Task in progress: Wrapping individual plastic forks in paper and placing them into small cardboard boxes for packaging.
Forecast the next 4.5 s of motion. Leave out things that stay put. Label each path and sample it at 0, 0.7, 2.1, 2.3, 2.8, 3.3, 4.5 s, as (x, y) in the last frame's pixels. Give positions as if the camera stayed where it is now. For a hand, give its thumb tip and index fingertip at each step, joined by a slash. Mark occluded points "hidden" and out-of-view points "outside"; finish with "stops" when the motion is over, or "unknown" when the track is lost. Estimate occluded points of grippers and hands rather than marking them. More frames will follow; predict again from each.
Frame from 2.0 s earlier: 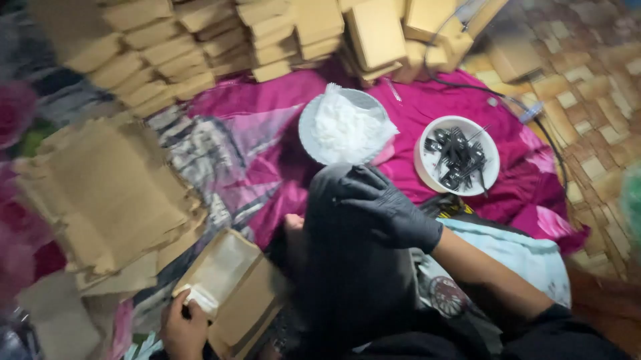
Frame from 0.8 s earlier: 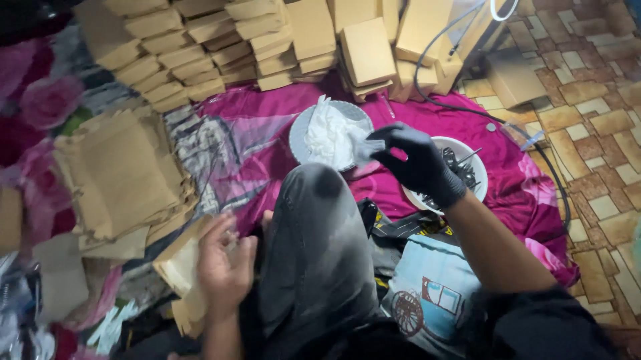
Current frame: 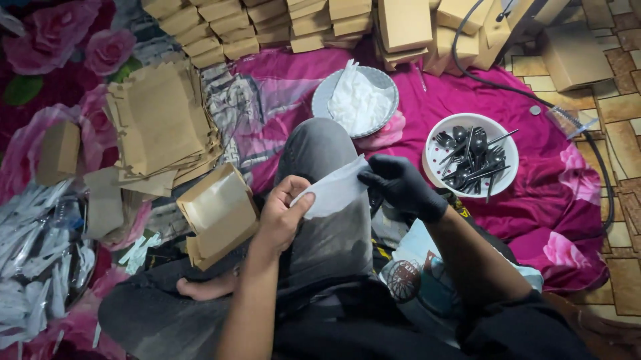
white paper napkin: (333, 189) (326, 202) (335, 199) (336, 203) (332, 195) (335, 183) (335, 183)
left hand: (312, 194)/(312, 188) (313, 201)/(311, 193) (301, 207)/(301, 192) (316, 219)/(307, 216) (306, 208)/(301, 197) (301, 188)/(293, 184) (296, 203)/(300, 188)
right hand: (360, 176)/(364, 178) (344, 199)/(337, 167) (360, 192)/(349, 168) (363, 188)/(349, 166) (364, 183)/(355, 156) (366, 160)/(366, 139) (381, 165)/(379, 158)

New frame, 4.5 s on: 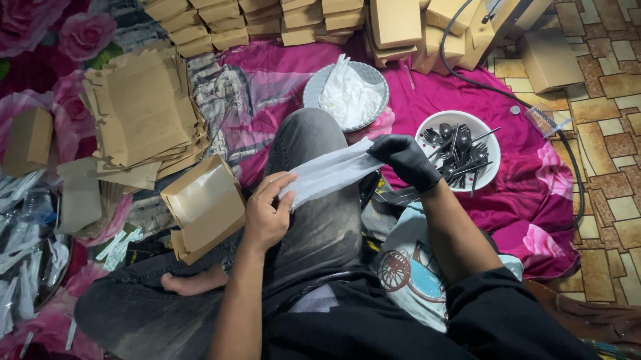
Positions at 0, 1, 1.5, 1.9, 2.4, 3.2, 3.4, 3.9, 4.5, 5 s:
white paper napkin: (329, 172) (329, 160) (326, 165) (324, 167) (324, 167) (318, 163) (318, 163) stops
left hand: (291, 190)/(295, 175) (295, 173)/(294, 165) (298, 184)/(289, 156) (297, 192)/(289, 153) (291, 199)/(289, 156) (316, 192)/(340, 167) (315, 193)/(335, 168) (349, 178)/(343, 173) (349, 186)/(356, 163) (336, 192)/(328, 161)
right hand: (374, 156)/(372, 149) (365, 154)/(367, 152) (367, 158)/(358, 146) (362, 166)/(353, 146) (357, 159)/(349, 139) (347, 156)/(341, 142) (350, 158)/(341, 140) (351, 158)/(343, 141) (384, 127)/(387, 99) (341, 175)/(324, 138)

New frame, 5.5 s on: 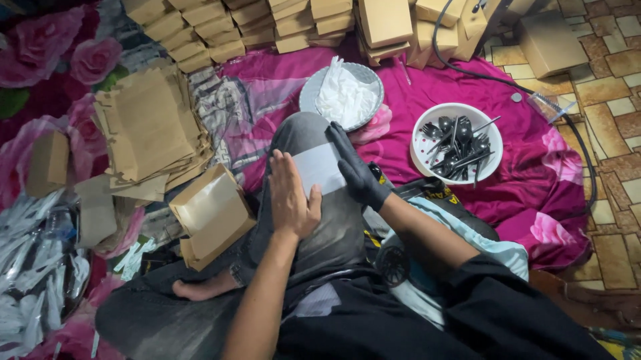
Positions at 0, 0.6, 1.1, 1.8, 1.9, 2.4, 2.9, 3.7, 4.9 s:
black plastic fork: hidden hidden hidden (450, 142) (453, 138) (344, 126) (315, 174) (321, 174) (322, 173)
left hand: (318, 189)/(285, 155) (320, 195)/(337, 164) (324, 196)/(339, 165) (325, 199)/(341, 165) (325, 200)/(341, 165) (326, 199)/(329, 159) (288, 189)/(272, 165) (297, 181)/(284, 183) (295, 182)/(287, 171)
right hand: (339, 161)/(329, 130) (404, 135)/(390, 121) (459, 151)/(450, 147) (460, 144)/(453, 138) (469, 140)/(458, 130) (346, 136)/(340, 120) (329, 169)/(326, 169) (340, 170)/(339, 170) (333, 168)/(335, 168)

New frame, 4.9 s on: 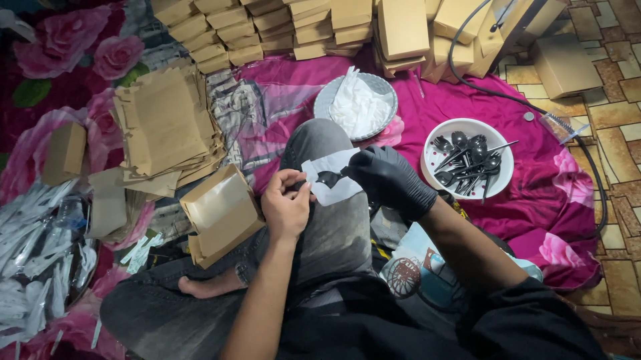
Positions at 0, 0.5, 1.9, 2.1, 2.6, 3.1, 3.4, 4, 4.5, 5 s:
white paper napkin: (333, 177) (332, 178) (318, 183) (289, 207) (247, 255) (252, 266) (249, 274) (242, 264) stops
black plastic fork: (335, 177) (334, 178) (307, 189) (277, 213) (228, 263) (235, 272) (231, 279) (226, 277) (218, 283) (218, 281)
left hand: (306, 184)/(299, 174) (313, 185)/(297, 178) (277, 197)/(268, 186) (242, 228)/(238, 217) (194, 293)/(195, 277) (195, 306)/(207, 291) (194, 308)/(208, 291) (209, 288)/(210, 282) (205, 287)/(205, 281) (203, 280)/(203, 270)
right hand: (346, 173)/(347, 173) (346, 177)/(345, 173) (352, 180)/(352, 167) (324, 193)/(323, 186) (283, 220)/(282, 216) (288, 224)/(283, 218) (275, 201)/(277, 214) (258, 229)/(264, 223) (248, 246)/(243, 232) (255, 242)/(256, 240)

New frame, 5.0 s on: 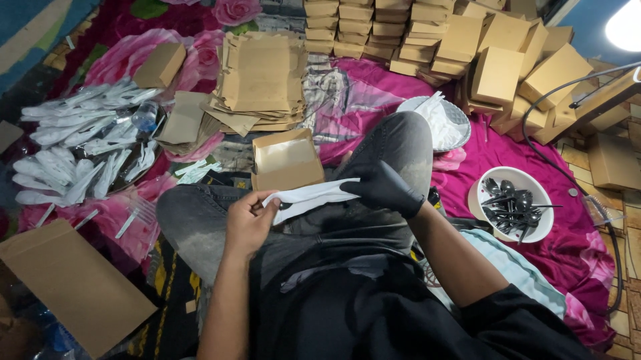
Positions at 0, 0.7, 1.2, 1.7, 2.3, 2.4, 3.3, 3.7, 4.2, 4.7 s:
white paper napkin: (312, 197) (313, 187) (310, 191) (310, 190) (302, 195) (301, 196) (289, 198) (287, 207) (278, 170) (271, 126)
left hand: (276, 198)/(277, 191) (283, 202)/(278, 189) (282, 202)/(271, 187) (278, 201)/(276, 188) (289, 204)/(275, 188) (291, 202)/(274, 190) (283, 197)/(272, 185) (285, 207)/(276, 196) (267, 172)/(265, 163) (255, 129)/(260, 124)
right hand: (338, 182)/(338, 181) (342, 177)/(336, 171) (340, 169)/(338, 166) (334, 180)/(332, 175) (330, 192)/(324, 189) (330, 196)/(325, 193) (325, 213)/(320, 196) (318, 219)/(317, 201) (308, 165)/(304, 160) (290, 121)/(292, 123)

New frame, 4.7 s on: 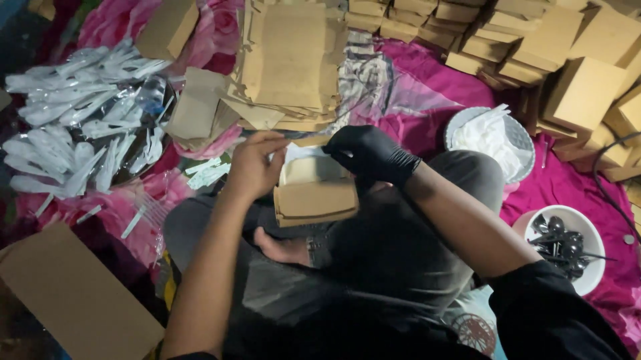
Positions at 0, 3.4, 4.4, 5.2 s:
white paper napkin: (304, 152) (334, 122) (328, 87) (327, 84)
clear plastic sleeve: hidden (118, 196) (149, 200) (119, 184)
left hand: (284, 149)/(290, 143) (92, 193)/(80, 173) (142, 204)/(139, 209) (86, 198)/(87, 181)
right hand: (330, 153)/(332, 154) (408, 106)/(382, 98) (363, 107)/(360, 99) (366, 106)/(364, 90)

